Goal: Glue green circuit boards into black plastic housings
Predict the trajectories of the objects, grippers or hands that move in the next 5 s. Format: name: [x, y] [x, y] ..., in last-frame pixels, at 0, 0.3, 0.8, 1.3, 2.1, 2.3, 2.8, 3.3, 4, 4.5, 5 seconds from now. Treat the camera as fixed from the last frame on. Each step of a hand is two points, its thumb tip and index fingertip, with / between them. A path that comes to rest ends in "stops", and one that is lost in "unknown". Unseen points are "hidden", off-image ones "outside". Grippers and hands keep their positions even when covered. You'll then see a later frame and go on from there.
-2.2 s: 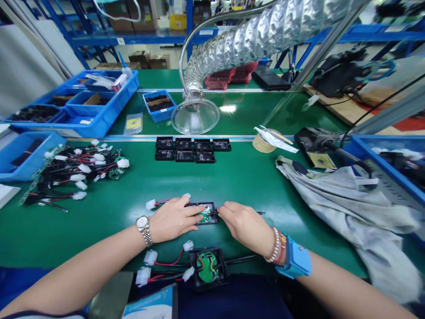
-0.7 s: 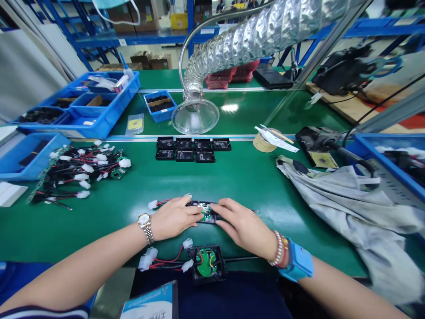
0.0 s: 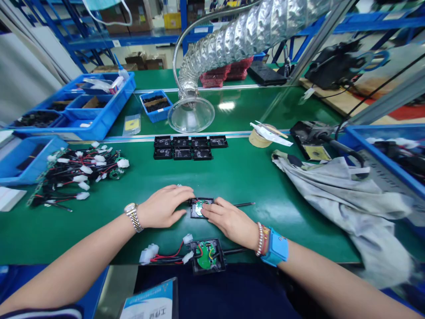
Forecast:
black housing with green circuit board: [201, 208] [202, 207] [202, 207] [202, 207] [204, 207] [205, 207] [205, 208] [212, 258] stops
black plastic housing: [202, 154] [202, 154] [202, 154] [202, 154] [202, 154] [202, 154] [202, 154] [202, 163] [203, 178] [205, 221] [209, 220]
left hand: [187, 208]/[195, 198] [185, 200]/[185, 201] [187, 205]/[187, 208] [185, 206]/[186, 208] [192, 216]/[195, 200] [198, 223]/[204, 202] [201, 218]/[204, 205] [206, 300]/[205, 253] [132, 193]/[132, 184] [127, 169]/[130, 160] outside
right hand: [210, 216]/[201, 212] [211, 215]/[201, 213] [210, 215]/[199, 210] [206, 215]/[197, 203] [210, 216]/[201, 201] [219, 210]/[213, 196] [219, 205]/[215, 208] [233, 250]/[227, 255] [207, 182]/[207, 186] [218, 220]/[209, 215] unknown

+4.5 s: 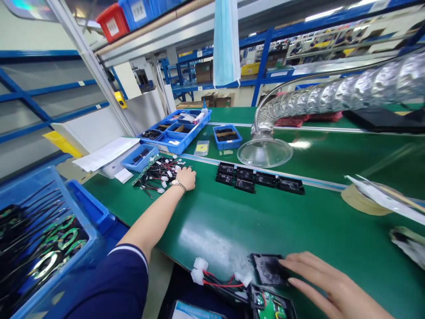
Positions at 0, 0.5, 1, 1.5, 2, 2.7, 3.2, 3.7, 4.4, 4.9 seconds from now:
black plastic housing: [270, 269] [273, 272] [273, 272] [273, 272] [273, 272] [273, 272] [267, 257] [264, 256] stops
green circuit board with wires: hidden [182, 158] [263, 205] [309, 190] [284, 184] [267, 239] [262, 231] [271, 240] [268, 248] [267, 249]
white glue tube: [390, 200] [390, 200] [390, 200] [390, 200] [390, 200] [390, 200] [390, 200] [394, 201] [325, 201] [301, 201]
left hand: [194, 182]/[197, 176] [160, 126]/[157, 128] [216, 154]/[213, 162] [267, 201]/[264, 203] [269, 188]/[270, 190] [252, 237]/[247, 243] [252, 231]/[242, 239] [265, 242]/[251, 251] [257, 234]/[258, 232] [305, 211]/[293, 191]

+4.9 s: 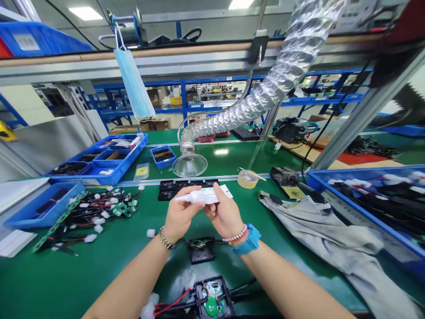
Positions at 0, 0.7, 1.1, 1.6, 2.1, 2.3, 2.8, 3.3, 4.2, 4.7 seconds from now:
white glue tube: [206, 195] [196, 196] [194, 208] [200, 185] [210, 190] [216, 195] [214, 191] stops
left hand: [204, 202]/[200, 190] [199, 201]/[196, 191] [189, 197]/[194, 194] [208, 203]/[210, 210] [207, 208]/[206, 220] [211, 213]/[210, 224] [210, 209]/[210, 219] [208, 208]/[206, 225] [208, 212]/[206, 231] [210, 215]/[210, 231]
right hand: [214, 182]/[214, 200] [201, 187]/[203, 203] [203, 201]/[204, 210] [205, 188]/[207, 201] [202, 207]/[209, 214] [209, 208]/[217, 214] [213, 199]/[220, 204] [205, 203]/[208, 207] [201, 204]/[205, 208] [204, 195]/[210, 198]

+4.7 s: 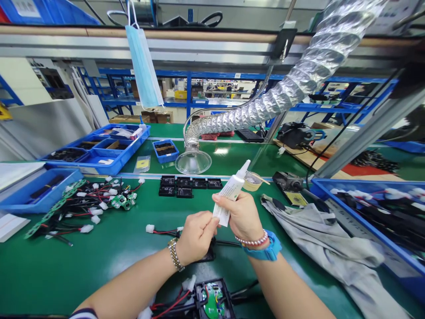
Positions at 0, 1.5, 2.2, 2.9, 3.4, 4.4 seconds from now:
green circuit board with wires: hidden [201, 242] [205, 222] stops
white glue tube: [230, 194] [260, 213] [254, 226] [247, 227] [245, 227] [246, 237]
left hand: [216, 216]/[214, 233] [196, 242]/[203, 227] [198, 229]/[197, 238] stops
right hand: [213, 196]/[218, 199] [263, 196]/[249, 225] [248, 213]/[243, 238] [239, 213]/[238, 238] [237, 213]/[239, 238] [238, 221]/[239, 240]

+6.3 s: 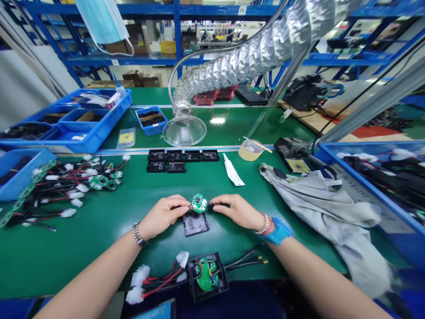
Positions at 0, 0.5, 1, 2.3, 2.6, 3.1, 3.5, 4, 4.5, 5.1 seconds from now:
green circuit board with wires: [199, 203] [196, 223] [195, 224] [195, 224] [195, 224] [193, 223] [193, 224] [193, 222] [193, 221] [198, 221]
left hand: [190, 206]/[193, 210] [179, 217]/[191, 221] [185, 239]/[192, 225] [190, 236]/[191, 224] [189, 236]/[190, 225] [171, 214]/[178, 209] [176, 214]/[173, 218] [179, 222]/[176, 228] [185, 237]/[186, 216] [196, 234]/[203, 223]
right hand: [214, 208]/[209, 205] [221, 222]/[211, 227] [215, 220]/[211, 222] [208, 225]/[203, 219] [202, 233]/[200, 229] [202, 232]/[196, 230] [201, 231]/[195, 229] [200, 230]/[187, 223] [201, 232]/[192, 222] [212, 222]/[208, 227]

